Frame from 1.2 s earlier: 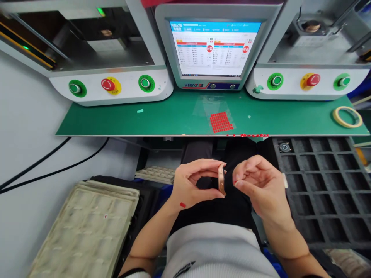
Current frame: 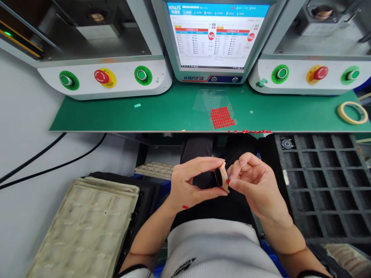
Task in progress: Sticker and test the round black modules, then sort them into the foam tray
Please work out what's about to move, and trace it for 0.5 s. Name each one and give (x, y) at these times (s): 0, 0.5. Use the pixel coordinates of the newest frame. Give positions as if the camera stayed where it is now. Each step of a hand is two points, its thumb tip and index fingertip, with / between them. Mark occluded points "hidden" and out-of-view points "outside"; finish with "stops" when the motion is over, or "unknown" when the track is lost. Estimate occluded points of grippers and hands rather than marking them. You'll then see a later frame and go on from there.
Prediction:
right hand: (228, 181)/(241, 170) (222, 188)/(228, 168)

